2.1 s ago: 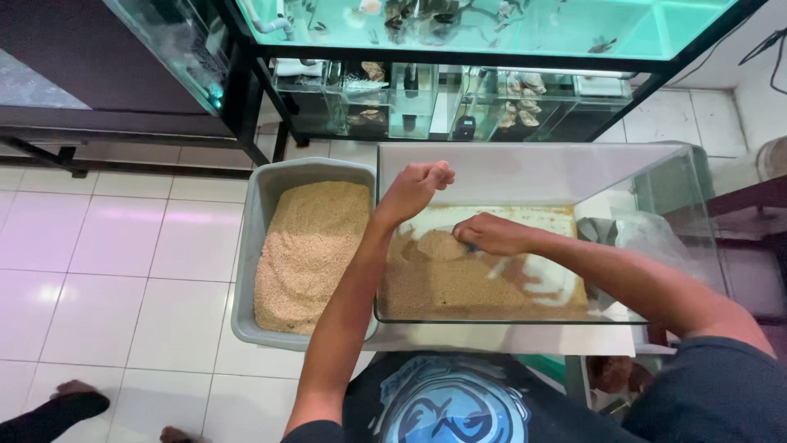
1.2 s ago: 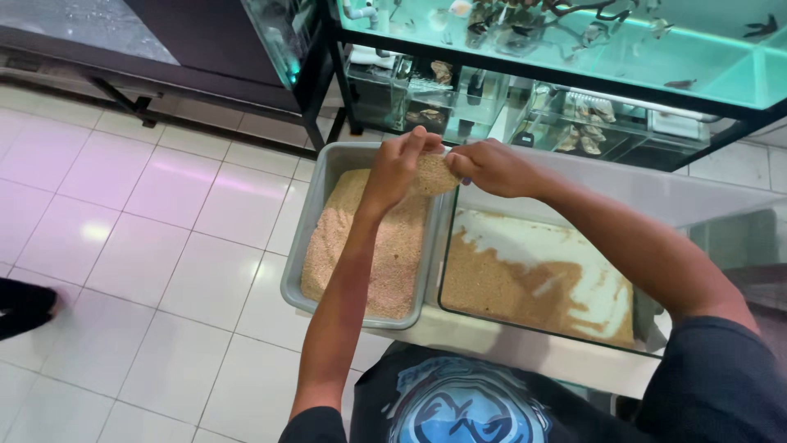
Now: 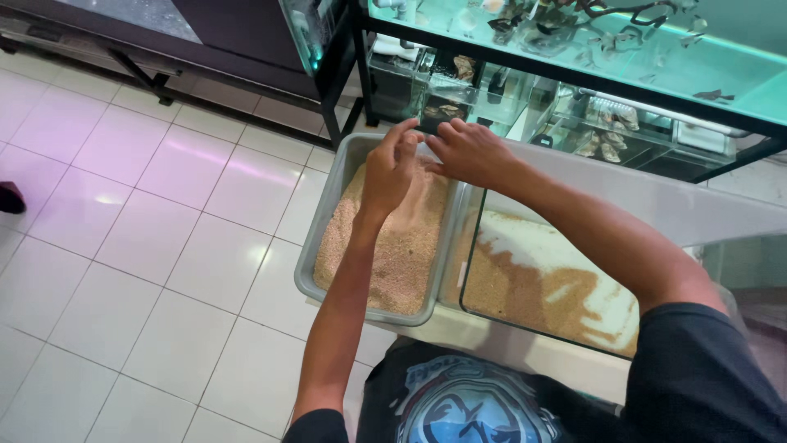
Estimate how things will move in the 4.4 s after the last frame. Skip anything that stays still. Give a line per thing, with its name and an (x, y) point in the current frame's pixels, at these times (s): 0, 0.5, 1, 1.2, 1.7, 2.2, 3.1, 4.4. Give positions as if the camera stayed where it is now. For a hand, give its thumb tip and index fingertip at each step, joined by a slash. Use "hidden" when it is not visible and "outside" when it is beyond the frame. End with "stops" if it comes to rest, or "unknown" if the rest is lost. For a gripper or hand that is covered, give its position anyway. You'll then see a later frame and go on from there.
clear plastic scoop with blue handle: (425, 156) (485, 152) (625, 218) (630, 244) (617, 263) (551, 298) (560, 278) (418, 173)
left hand: (412, 139)/(418, 118) (485, 142)/(497, 134) (634, 223)/(645, 205) (644, 245)/(651, 229) (637, 242)/(647, 224) (617, 219)/(619, 203) (630, 223)/(586, 232) (425, 137)/(431, 150)
right hand: (427, 166)/(437, 144) (487, 153)/(491, 168) (633, 225)/(634, 230) (636, 260)/(649, 254) (618, 283)/(629, 266) (563, 317)/(562, 303) (580, 277)/(578, 287) (429, 170)/(439, 175)

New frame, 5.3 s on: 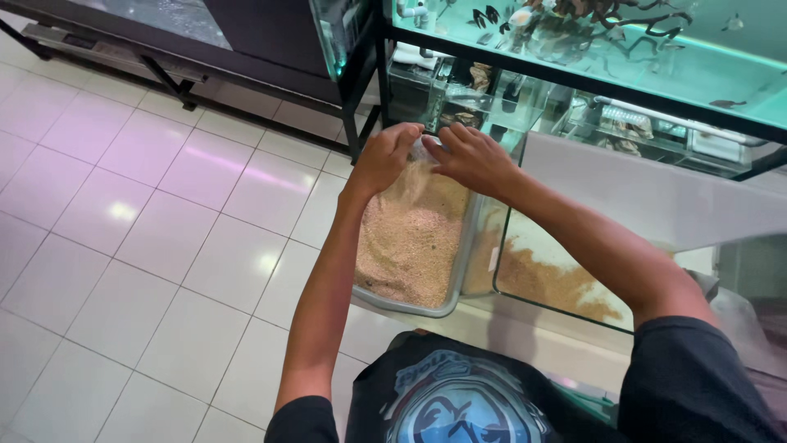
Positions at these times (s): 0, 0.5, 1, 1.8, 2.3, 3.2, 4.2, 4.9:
clear plastic scoop with blue handle: (421, 154) (501, 168) (607, 233) (571, 282) (524, 298) (608, 239) (444, 172) (398, 185)
left hand: (413, 124)/(427, 128) (511, 120)/(511, 141) (654, 203)/(631, 211) (615, 218)/(603, 216) (611, 216)/(588, 218) (625, 193)/(609, 208) (440, 153)/(447, 157) (394, 172)/(401, 168)
right hand: (428, 172)/(428, 140) (521, 161)/(517, 178) (616, 245)/(623, 236) (575, 305)/(588, 291) (538, 303)/(546, 307) (622, 226)/(638, 245) (456, 163)/(467, 175) (404, 199)/(423, 193)

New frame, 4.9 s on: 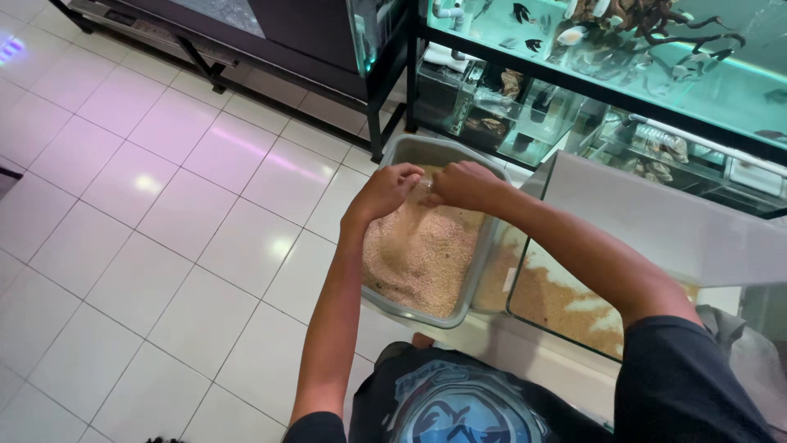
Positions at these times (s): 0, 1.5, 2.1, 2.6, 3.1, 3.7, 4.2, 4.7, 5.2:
clear plastic scoop with blue handle: (422, 190) (606, 256) (514, 298) (584, 259) (632, 185) (481, 177) (433, 187) (491, 176) (622, 212)
left hand: (420, 178)/(427, 174) (632, 233)/(634, 233) (600, 211)/(594, 215) (591, 160)/(611, 180) (572, 157)/(586, 165) (435, 149)/(453, 145) (392, 189)/(416, 195) (450, 169)/(454, 157) (616, 185)/(626, 176)
right hand: (426, 205)/(446, 200) (620, 261)/(624, 255) (525, 299)/(533, 307) (607, 252)/(612, 277) (666, 172)/(654, 210) (493, 165)/(510, 182) (446, 205)/(446, 174) (497, 192)/(505, 163) (635, 229)/(643, 210)

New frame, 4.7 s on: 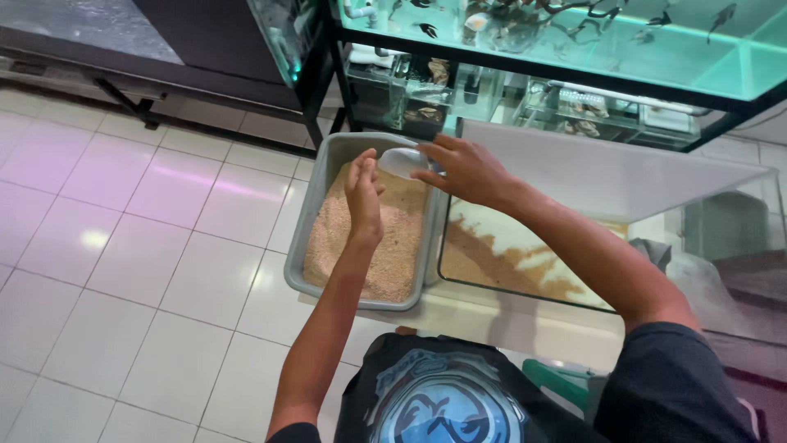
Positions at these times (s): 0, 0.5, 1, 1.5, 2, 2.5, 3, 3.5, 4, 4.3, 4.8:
clear plastic scoop with blue handle: (406, 162) (529, 173) (535, 212) (460, 264) (492, 245) (554, 167) (445, 144) (375, 170) (389, 167) (461, 158) (493, 223)
left hand: (369, 163)/(373, 151) (518, 150)/(526, 140) (537, 178)/(540, 166) (518, 165)/(517, 156) (525, 153)/(523, 160) (525, 133)/(551, 140) (407, 121)/(427, 120) (343, 160)/(353, 150) (354, 154)/(351, 138) (433, 139)/(444, 130) (514, 167)/(519, 164)
right hand: (414, 176)/(416, 148) (541, 187)/(546, 168) (545, 227)/(549, 213) (472, 272)/(483, 272) (513, 240)/(510, 256) (580, 156)/(580, 185) (462, 136)/(471, 146) (388, 180)/(391, 153) (400, 183)/(400, 149) (479, 174)/(480, 147) (502, 235)/(503, 215)

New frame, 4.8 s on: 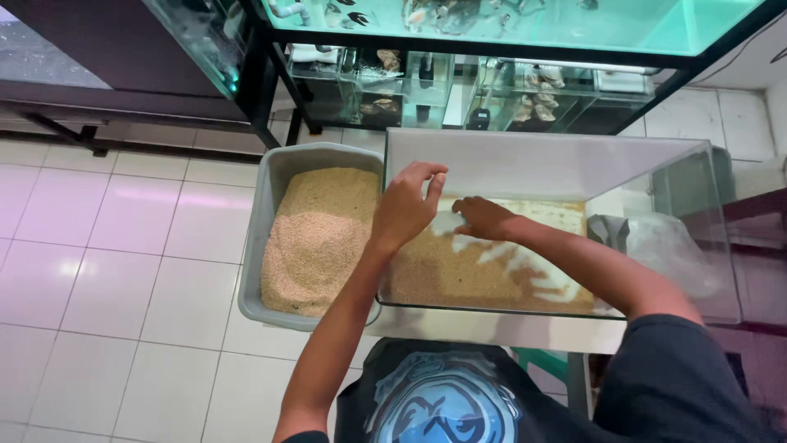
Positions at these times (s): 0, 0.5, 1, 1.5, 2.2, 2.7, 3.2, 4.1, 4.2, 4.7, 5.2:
clear plastic scoop with blue handle: (446, 221) (405, 274) (440, 252) (452, 188) (316, 192) (306, 193) (302, 179) (441, 217) (437, 220) (403, 267) (433, 235)
left hand: (441, 176)/(447, 171) (436, 176)/(441, 169) (433, 166)/(439, 162) (407, 153)/(445, 163) (275, 177)/(291, 164) (269, 200)/(274, 188) (266, 182)/(264, 157) (445, 176)/(449, 169) (444, 177)/(448, 168) (442, 176)/(445, 166) (430, 163)/(437, 161)
right hand: (455, 233)/(455, 212) (421, 280)/(399, 261) (455, 243)/(458, 251) (469, 172)/(475, 196) (321, 183)/(346, 188) (318, 198)/(313, 172) (321, 197)/(307, 166) (446, 223)/(448, 208) (439, 229)/(441, 210) (408, 265)/(408, 266) (451, 228)/(449, 240)

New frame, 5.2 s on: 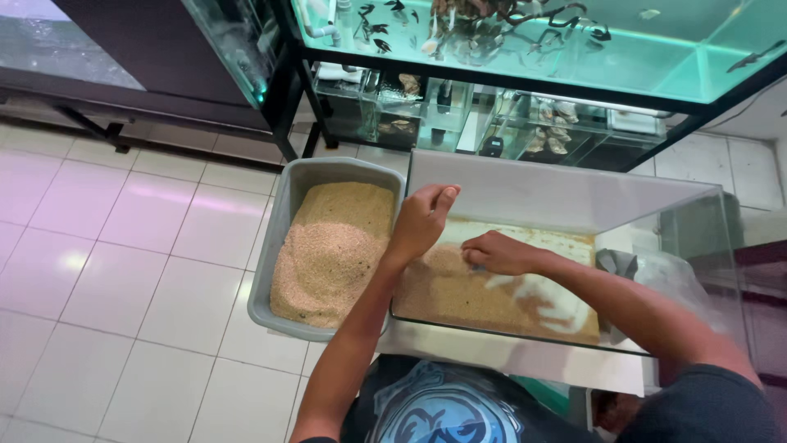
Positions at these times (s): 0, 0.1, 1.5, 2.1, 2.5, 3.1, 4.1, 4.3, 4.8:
clear plastic scoop with blue handle: (448, 257) (461, 245) (324, 221) (346, 188) (417, 185) (485, 249) (449, 276) (462, 250) (434, 198)
left hand: (453, 188)/(459, 187) (449, 185)/(458, 186) (283, 218)/(299, 210) (317, 196)/(323, 183) (389, 182)/(386, 157) (480, 235)/(487, 219) (460, 200)/(461, 187) (455, 191)/(463, 185) (398, 176)/(422, 174)
right hand: (465, 251)/(463, 263) (481, 236)/(479, 247) (335, 225)/(346, 208) (361, 204)/(356, 176) (431, 196)/(435, 175) (498, 259)/(501, 238) (468, 269)/(466, 278) (482, 242)/(485, 252) (454, 191)/(453, 210)

